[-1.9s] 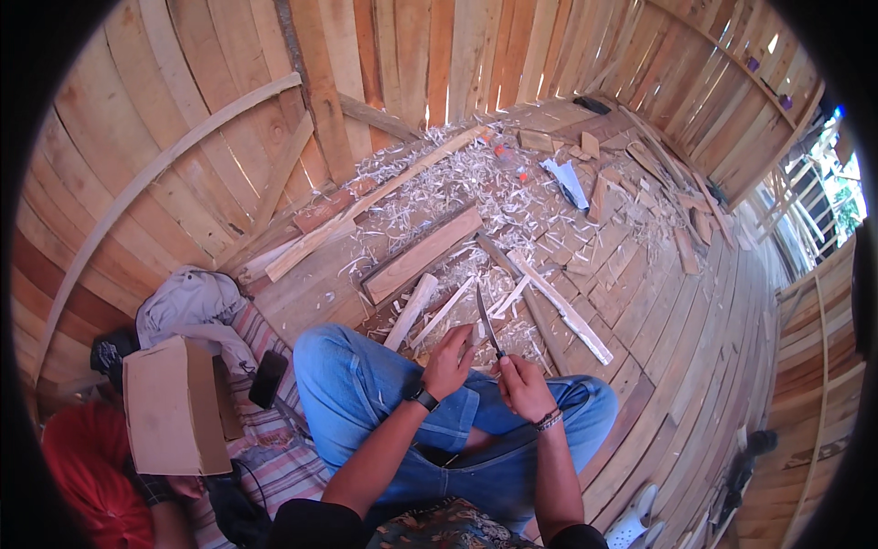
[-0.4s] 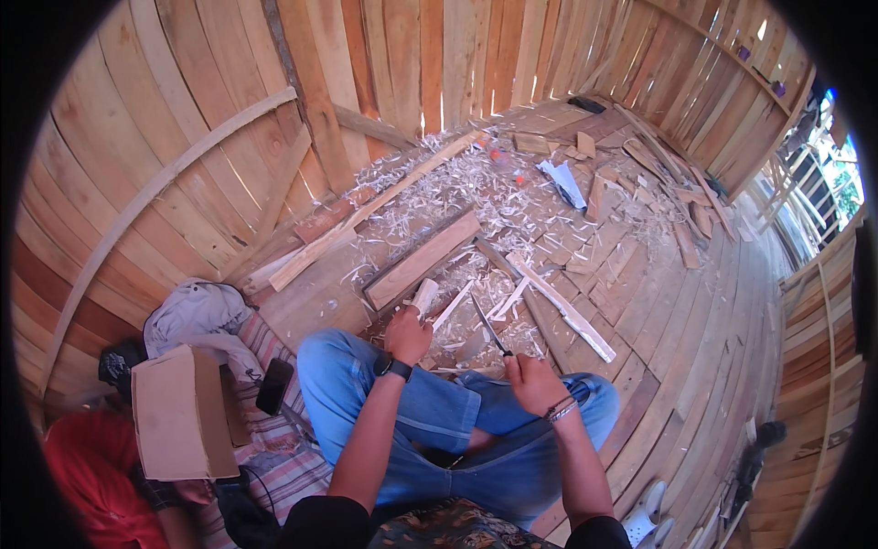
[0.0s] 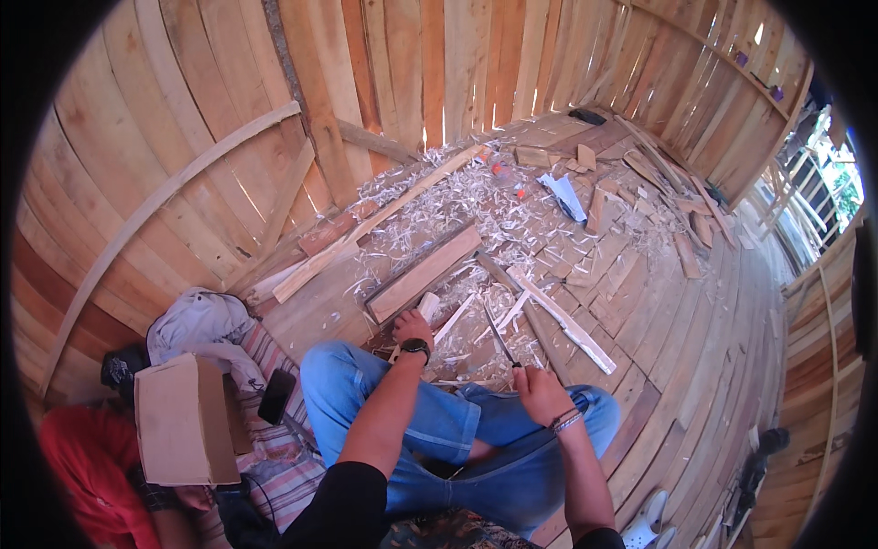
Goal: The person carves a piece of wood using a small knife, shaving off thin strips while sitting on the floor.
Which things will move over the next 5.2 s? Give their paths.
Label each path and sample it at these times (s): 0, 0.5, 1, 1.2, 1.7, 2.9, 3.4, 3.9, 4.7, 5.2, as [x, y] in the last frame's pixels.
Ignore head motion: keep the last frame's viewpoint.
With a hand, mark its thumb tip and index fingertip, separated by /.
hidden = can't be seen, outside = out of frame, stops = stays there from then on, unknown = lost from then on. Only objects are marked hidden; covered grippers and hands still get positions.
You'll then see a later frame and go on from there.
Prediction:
small knife with wooden handle: [501, 339] [492, 341] [488, 346] [491, 347] [487, 349] [482, 359] [482, 363] [463, 384] [454, 379] [458, 378]
thick pale wooden stick: [424, 313] [428, 296] [531, 300] [546, 290] [501, 314] [492, 319] [490, 320] [480, 282] [465, 329] [474, 334]
flat light wooden slat: hidden hidden hidden hidden hidden [474, 348] [475, 353] [439, 377] [441, 363] [438, 363]
left hand: [424, 325]/[410, 314] [415, 321]/[398, 311] [422, 340]/[417, 312] [431, 343]/[417, 323] [417, 352]/[410, 335] [410, 349]/[405, 333] [416, 346]/[408, 330] [408, 345]/[397, 333] [391, 356]/[383, 343] [399, 348]/[392, 335]
right hand: [517, 370]/[524, 385] [507, 370]/[513, 382] [502, 374]/[508, 386] [504, 373]/[509, 386] [496, 372]/[503, 385] [489, 376]/[496, 391] [492, 377]/[498, 390] [481, 390]/[489, 399] [460, 396]/[472, 402] [464, 394]/[473, 400]

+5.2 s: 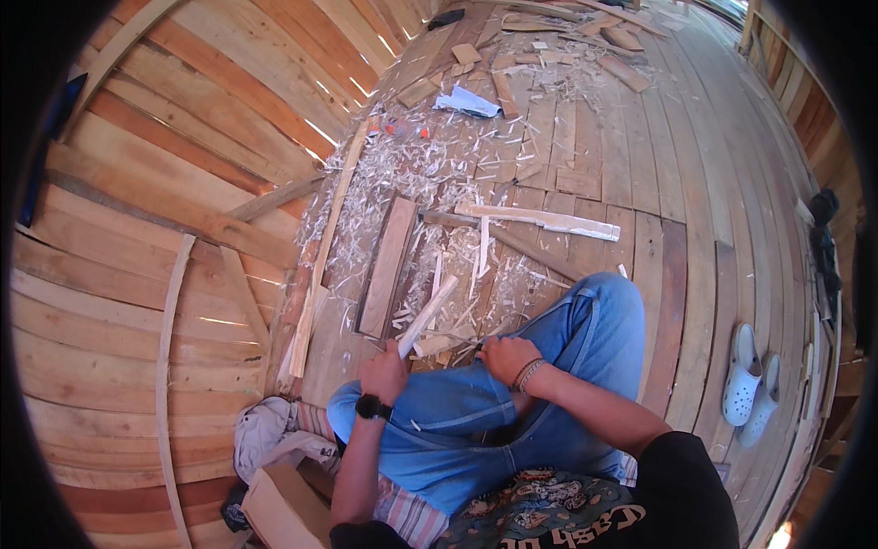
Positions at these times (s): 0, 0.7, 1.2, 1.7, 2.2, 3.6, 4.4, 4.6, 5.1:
small knife with wooden handle: [468, 344] [471, 346] [473, 346] [474, 345] [460, 301] [466, 299] [461, 307] stops
thick pale wooden stick: [425, 317] [398, 289] [435, 316] [432, 313] [371, 280] [370, 265] [412, 299] [403, 280] [361, 281]
flat light wooden slat: [442, 343] [447, 331] [448, 333] [444, 336] [436, 290] [438, 287] [422, 301] [433, 288] [424, 287]
left hand: [401, 353]/[388, 346] [399, 344]/[387, 340] [409, 352]/[400, 349] [412, 356]/[405, 352] [382, 325]/[367, 324] [390, 306]/[378, 303] [411, 335]/[409, 337] [407, 324]/[403, 325] [381, 320]/[380, 317]
right hand: [481, 356]/[496, 354] [487, 347]/[500, 348] [488, 344]/[501, 345] [487, 348]/[500, 349] [470, 312]/[486, 318] [474, 307]/[487, 313] [472, 315]/[484, 320] stops

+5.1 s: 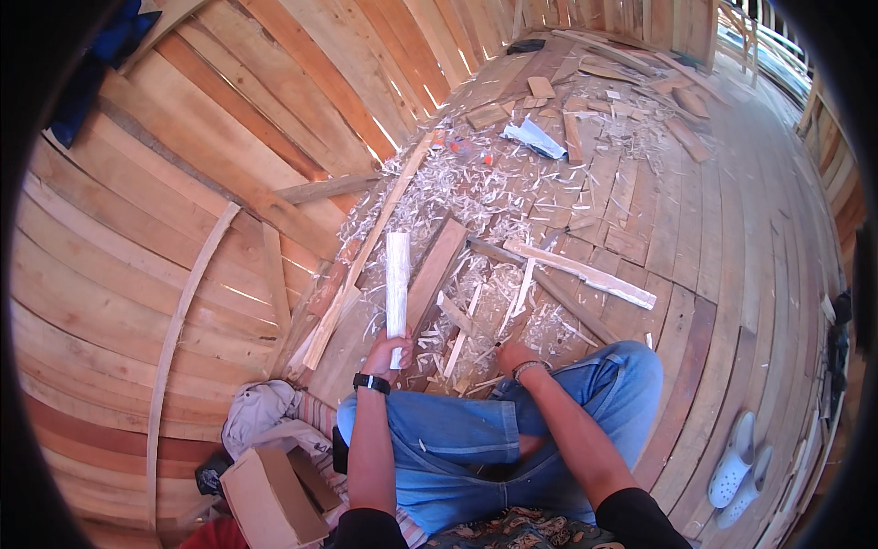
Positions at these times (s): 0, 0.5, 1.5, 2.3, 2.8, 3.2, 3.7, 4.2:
small knife with wooden handle: [484, 339] [489, 337] hidden [538, 305] [564, 274] [586, 284] [575, 283] [574, 283]
thick pale wooden stick: [398, 296] [396, 287] [427, 317] [434, 340] stops
flat light wooden slat: [456, 314] [458, 315] [504, 381] [488, 357] [512, 377] [529, 361] [525, 351] [524, 348]
left hand: [409, 339]/[408, 335] [414, 335]/[411, 327] [420, 349]/[405, 339] [483, 362]/[493, 352] [507, 399]/[530, 387] [517, 427]/[532, 416] [509, 423]/[496, 393] [508, 423]/[497, 394]
right hand: [493, 349]/[505, 356] [495, 349]/[507, 357] [503, 355]/[511, 358] [521, 327]/[538, 327] [529, 321]/[544, 320] [549, 306]/[562, 313] [545, 313]/[541, 304] [541, 314]/[546, 309]

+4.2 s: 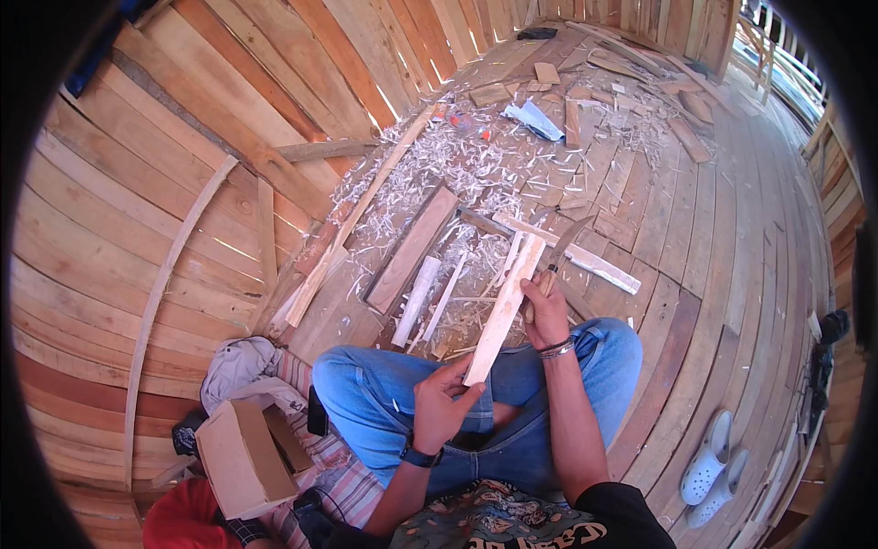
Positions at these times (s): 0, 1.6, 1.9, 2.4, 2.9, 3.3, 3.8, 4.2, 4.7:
left hand: [482, 386]/[474, 356] [478, 371]/[497, 373] [477, 374]/[494, 374] [486, 383]/[497, 380] [488, 384]/[492, 383] [483, 378]/[481, 370] [479, 375]/[475, 365] [474, 374]/[472, 367] [484, 385]/[484, 376]
right hand: [523, 280]/[528, 277] [514, 286]/[530, 286] [514, 287]/[532, 285] [521, 284]/[540, 282] [517, 288]/[535, 282] [504, 293]/[523, 288] [504, 294]/[523, 288] [499, 295]/[520, 288] [512, 288]/[531, 284]

